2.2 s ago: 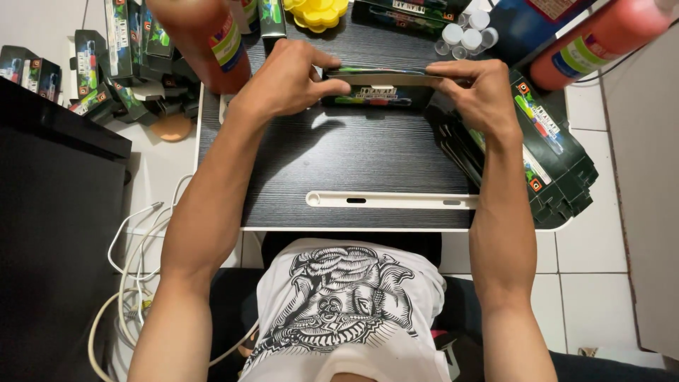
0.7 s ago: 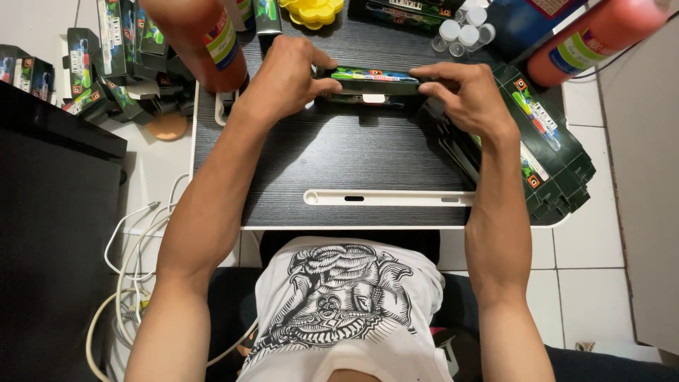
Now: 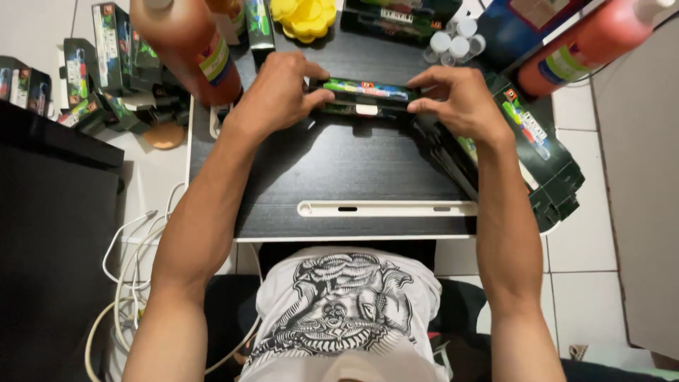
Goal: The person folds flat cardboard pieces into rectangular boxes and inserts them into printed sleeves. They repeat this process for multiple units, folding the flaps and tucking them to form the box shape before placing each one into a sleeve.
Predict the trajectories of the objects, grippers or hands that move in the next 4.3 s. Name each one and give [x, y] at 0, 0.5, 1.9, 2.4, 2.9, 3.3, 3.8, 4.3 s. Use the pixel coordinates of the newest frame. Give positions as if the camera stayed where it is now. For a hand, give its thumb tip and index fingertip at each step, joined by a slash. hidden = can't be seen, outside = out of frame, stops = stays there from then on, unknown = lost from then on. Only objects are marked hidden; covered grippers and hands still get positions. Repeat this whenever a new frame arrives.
dark green printed carton: [366, 98] [370, 92] [375, 74] [376, 86] [376, 87] [349, 2] [49, 30] [109, 95]
left hand: [333, 95]/[326, 75] [336, 91]/[329, 73] [340, 81]/[335, 59] [344, 89]/[337, 66] [345, 104]/[334, 73] [303, 62]/[267, 8] [39, 14]/[21, 8] [98, 44]/[120, 75]
right hand: [408, 110]/[410, 90] [409, 107]/[412, 84] [416, 84]/[419, 70] [415, 98]/[420, 85] [420, 97]/[427, 79] [427, 141]/[432, 109] [385, 142]/[384, 125] [377, 147]/[380, 137]

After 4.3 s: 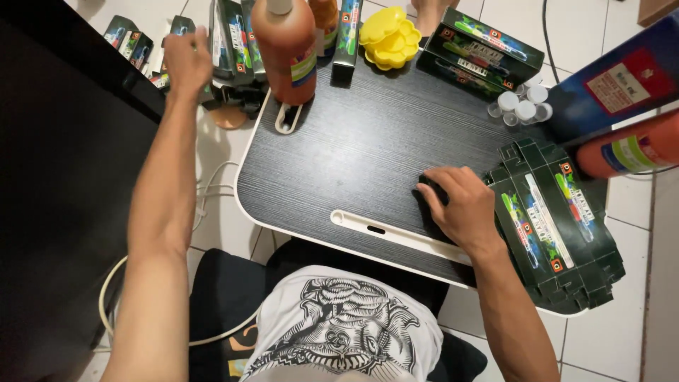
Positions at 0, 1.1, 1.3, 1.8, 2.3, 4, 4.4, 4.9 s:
dark green carton with white inside: [552, 220] [552, 220] [552, 220] [552, 220] [554, 225] [588, 135] [449, 134] [401, 151]
left hand: [203, 30]/[211, 60] [425, 141]/[420, 138] [425, 148]/[417, 145] [421, 156]/[418, 149] [419, 158]/[416, 149] [435, 141]/[430, 133] [414, 101]/[423, 85] [406, 102]/[402, 85]
right hand: [419, 183]/[425, 175] [417, 185]/[423, 178] [419, 185]/[424, 177] [456, 199]/[468, 172] [494, 220]/[526, 193] outside/[667, 187] [503, 141]/[538, 125] [460, 153]/[463, 145]

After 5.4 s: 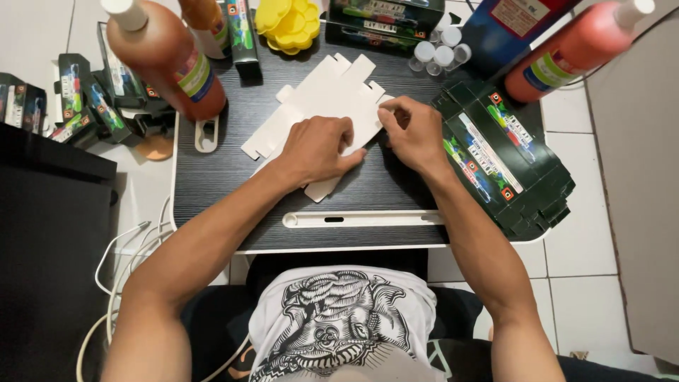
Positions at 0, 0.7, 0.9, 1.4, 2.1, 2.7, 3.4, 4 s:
left hand: [365, 152]/[346, 145] [356, 149]/[351, 144] [358, 151]/[359, 129] [362, 148]/[363, 122] [362, 162]/[359, 94] [368, 153]/[362, 99] [366, 145]/[366, 88] [375, 136]/[362, 103]
right hand: [383, 112]/[379, 106] [373, 110]/[374, 105] [375, 112]/[389, 86] [369, 116]/[376, 110] [364, 115]/[390, 98] [370, 70]/[392, 98] [362, 101]/[385, 107] [362, 132]/[384, 138]

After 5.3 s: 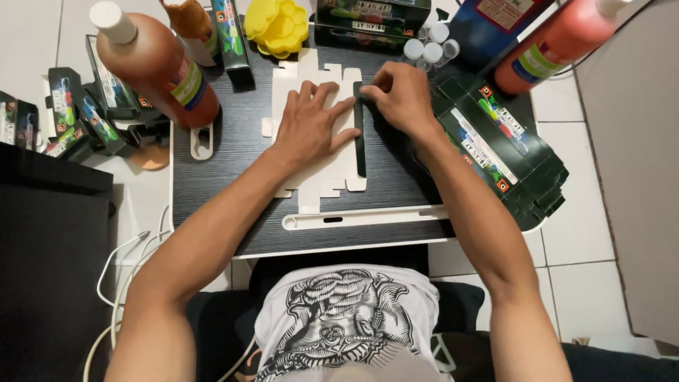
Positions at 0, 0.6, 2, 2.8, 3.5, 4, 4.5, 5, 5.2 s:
dark green carton with white inside: [317, 131] [314, 130] [314, 133] [312, 131] [316, 137] [320, 143] stops
left hand: [359, 132]/[354, 100] [356, 131]/[352, 104] [359, 171]/[354, 107] [350, 186]/[343, 100] [357, 192]/[346, 103] [366, 134]/[348, 117] [346, 133]/[329, 79] [348, 157]/[332, 100] [349, 160]/[333, 98]
right hand: [361, 88]/[374, 91] [353, 115]/[383, 109] [350, 182]/[372, 161] [348, 103]/[373, 93] [367, 76]/[369, 94] [362, 90]/[354, 80] [343, 110]/[349, 91] [345, 104]/[360, 96] [339, 91]/[362, 91]

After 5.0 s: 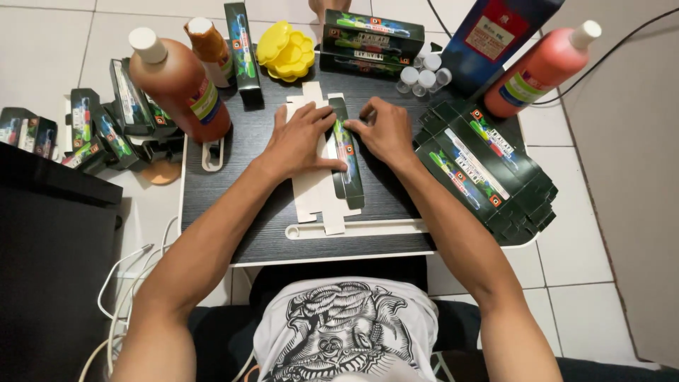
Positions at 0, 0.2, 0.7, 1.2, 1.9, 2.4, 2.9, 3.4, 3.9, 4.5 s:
left hand: [350, 171]/[336, 119] [350, 174]/[337, 118] [351, 171]/[336, 115] [351, 171]/[336, 117] [351, 172]/[335, 117] [358, 167]/[345, 127] [352, 193]/[344, 126] stops
right hand: [347, 124]/[361, 117] [342, 112]/[363, 112] [342, 110]/[363, 112] [346, 138]/[366, 142] [356, 190]/[380, 191] [354, 195]/[379, 192] [355, 201]/[371, 177] [352, 188]/[371, 162] [347, 151]/[367, 130] [349, 117]/[369, 117]

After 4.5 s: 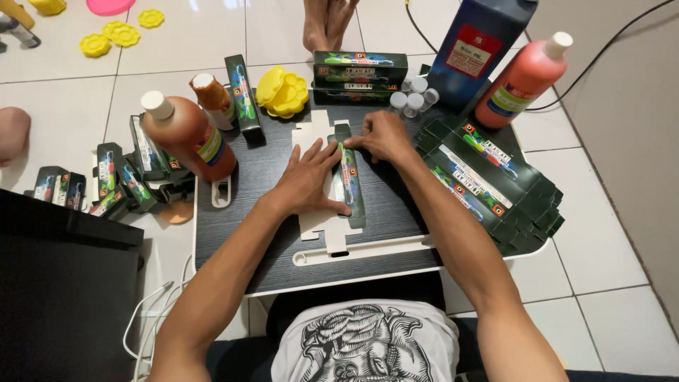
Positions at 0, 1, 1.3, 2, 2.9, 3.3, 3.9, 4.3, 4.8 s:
left hand: [352, 216]/[341, 152] [355, 213]/[342, 152] [354, 214]/[341, 153] [353, 214]/[340, 153] [354, 213]/[340, 150] [356, 211]/[341, 149] [355, 212]/[339, 148] [360, 198]/[342, 141] [339, 158]/[324, 130]
right hand: [346, 144]/[365, 142] [348, 157]/[360, 148] [347, 157]/[361, 146] [346, 133]/[367, 142] [345, 137]/[370, 142] [347, 157]/[369, 152] [355, 197]/[383, 192] [359, 179]/[372, 179] [363, 150]/[364, 140]

